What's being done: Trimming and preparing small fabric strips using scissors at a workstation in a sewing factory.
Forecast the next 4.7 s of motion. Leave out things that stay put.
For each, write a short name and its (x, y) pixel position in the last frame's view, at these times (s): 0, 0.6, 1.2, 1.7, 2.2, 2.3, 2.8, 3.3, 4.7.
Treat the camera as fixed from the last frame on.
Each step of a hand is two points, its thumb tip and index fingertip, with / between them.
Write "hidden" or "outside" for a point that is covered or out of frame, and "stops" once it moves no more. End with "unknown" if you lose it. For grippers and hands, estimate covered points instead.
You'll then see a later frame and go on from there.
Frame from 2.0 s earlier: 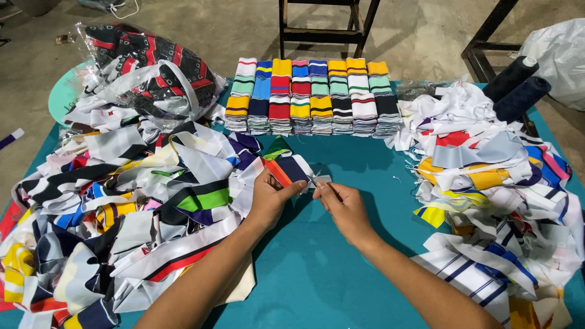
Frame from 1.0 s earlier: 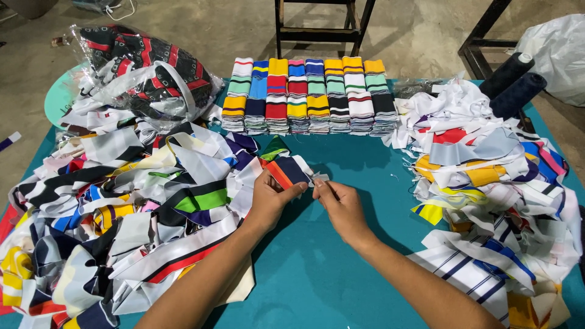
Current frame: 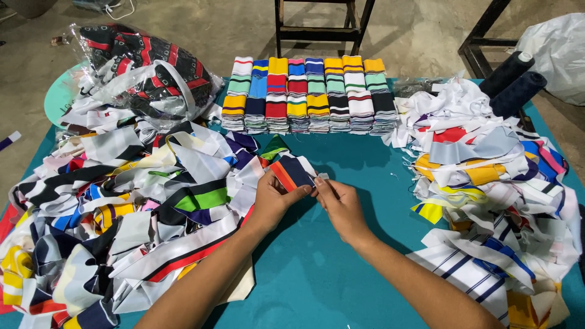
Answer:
left hand: (309, 189)/(298, 169) (310, 190)/(298, 169) (297, 183)/(290, 171) (305, 183)/(297, 170) (306, 185)/(295, 171) (306, 184)/(296, 171) (310, 187)/(298, 172) stops

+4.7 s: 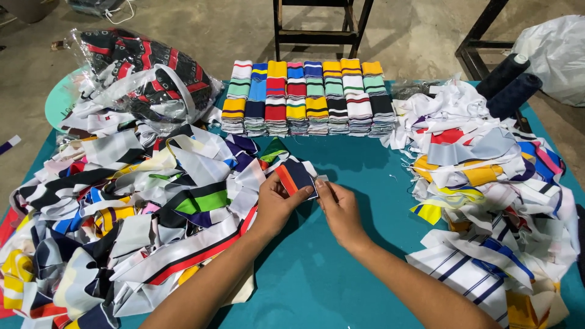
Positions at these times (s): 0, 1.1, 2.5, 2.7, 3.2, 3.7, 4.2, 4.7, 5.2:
navy, orange and white striped fabric strip: (295, 176) (295, 176) (300, 179) (301, 178) (301, 177) (303, 179) (302, 178) (297, 171) (314, 184)
small thread snip scissors: (316, 183) (317, 183) (320, 179) (322, 179) (321, 178) (322, 179) (323, 179) (350, 170) (362, 181)
left hand: (311, 191)/(301, 172) (313, 189)/(300, 171) (321, 196)/(307, 175) (321, 197)/(307, 175) (322, 199)/(307, 174) (323, 202)/(308, 173) (323, 204)/(308, 171) (318, 197)/(297, 163) (265, 170)/(269, 158)
right hand: (318, 181)/(319, 209) (320, 180)/(321, 208) (321, 181)/(318, 206) (323, 181)/(320, 205) (322, 180)/(319, 207) (323, 180)/(320, 206) (324, 179)/(324, 205) (335, 163)/(334, 173) (356, 198)/(364, 191)

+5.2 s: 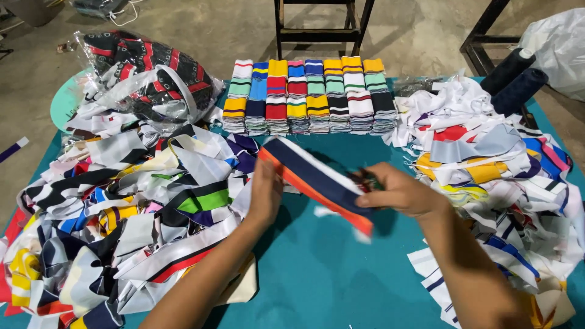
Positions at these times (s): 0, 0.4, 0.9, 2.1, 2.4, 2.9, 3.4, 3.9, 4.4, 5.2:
navy, orange and white striped fabric strip: (316, 183) (364, 160) (337, 178) (290, 157) (297, 164) (297, 170) (293, 164) (293, 163) (292, 162) (286, 166)
small thread snip scissors: (364, 179) (522, 132) (361, 159) (317, 173) (319, 177) (316, 183) (316, 177) (317, 176) (316, 177) (310, 179)
left hand: (267, 169)/(272, 157) (252, 142)/(253, 141) (307, 165)/(335, 219) (305, 168)/(291, 147) (311, 177)/(296, 159) (294, 159)/(293, 165) (304, 170)/(288, 157) (308, 174)/(291, 158) (308, 175)/(291, 157) (290, 165)/(277, 153)
right hand: (358, 196)/(365, 189) (491, 172)/(486, 182) (345, 175)/(353, 181) (326, 166)/(313, 189) (323, 171)/(319, 198) (320, 172)/(316, 199) (321, 175)/(310, 191) (321, 174)/(311, 191) (321, 174)/(313, 191) (316, 179)/(307, 196)

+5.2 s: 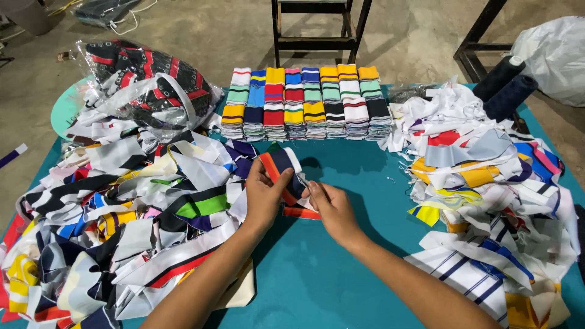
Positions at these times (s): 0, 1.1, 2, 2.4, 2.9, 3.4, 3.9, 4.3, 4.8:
navy, orange and white striped fabric strip: (282, 171) (291, 186) (290, 180) (294, 182) (294, 183) (293, 181) (297, 182) stops
small thread snip scissors: (306, 184) (316, 177) (310, 189) (312, 188) (313, 186) (314, 187) (316, 186) stops
left hand: (287, 170)/(274, 158) (290, 176)/(278, 156) (297, 188)/(268, 152) (305, 193)/(277, 155) (306, 193)/(277, 156) (304, 192)/(275, 154) (310, 196)/(281, 155) stops
right hand: (312, 184)/(304, 201) (324, 175)/(311, 192) (315, 189)/(313, 215) (312, 186)/(311, 215) (316, 184)/(313, 211) (315, 183)/(312, 208) (318, 185)/(314, 208) stops

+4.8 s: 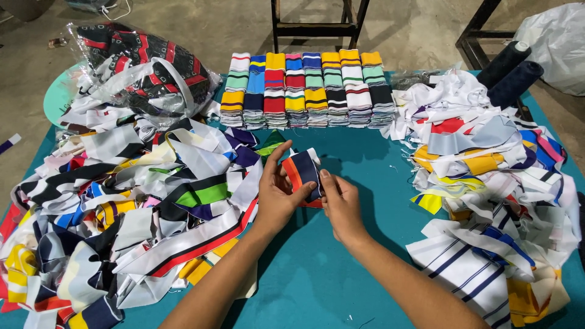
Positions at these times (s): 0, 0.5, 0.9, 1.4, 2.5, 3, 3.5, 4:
navy, orange and white striped fabric strip: (303, 172) (306, 172) (308, 174) (309, 173) (319, 182) (334, 187) (311, 189) (289, 171)
small thread snip scissors: (321, 172) (323, 171) (325, 171) (324, 171) (347, 168) (361, 166) (347, 175) (329, 188)
left hand: (314, 186)/(287, 141) (319, 191)/(293, 142) (320, 194)/(297, 143) (322, 191)/(302, 142) (294, 165)/(299, 143) (295, 172)/(325, 223) (300, 161)/(312, 188) (300, 171)/(289, 170)
right hand: (322, 171)/(320, 195) (323, 171)/(323, 197) (322, 167)/(322, 197) (328, 170)/(327, 196) (330, 189)/(334, 188) (326, 194)/(331, 192) (332, 173)/(328, 164) (332, 170)/(330, 200)

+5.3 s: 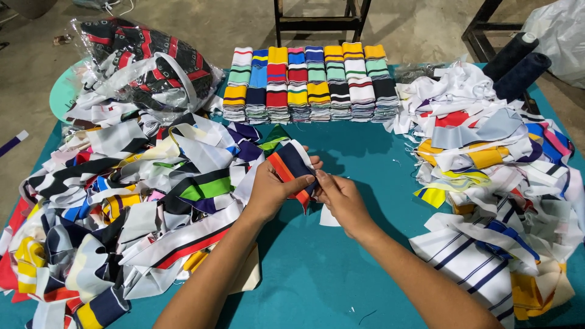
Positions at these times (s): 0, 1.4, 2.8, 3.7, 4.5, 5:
left hand: (319, 181)/(310, 147) (302, 163)/(292, 172) (313, 177)/(298, 177) (324, 176)/(307, 175) (324, 187)/(316, 154) (324, 188)/(316, 150)

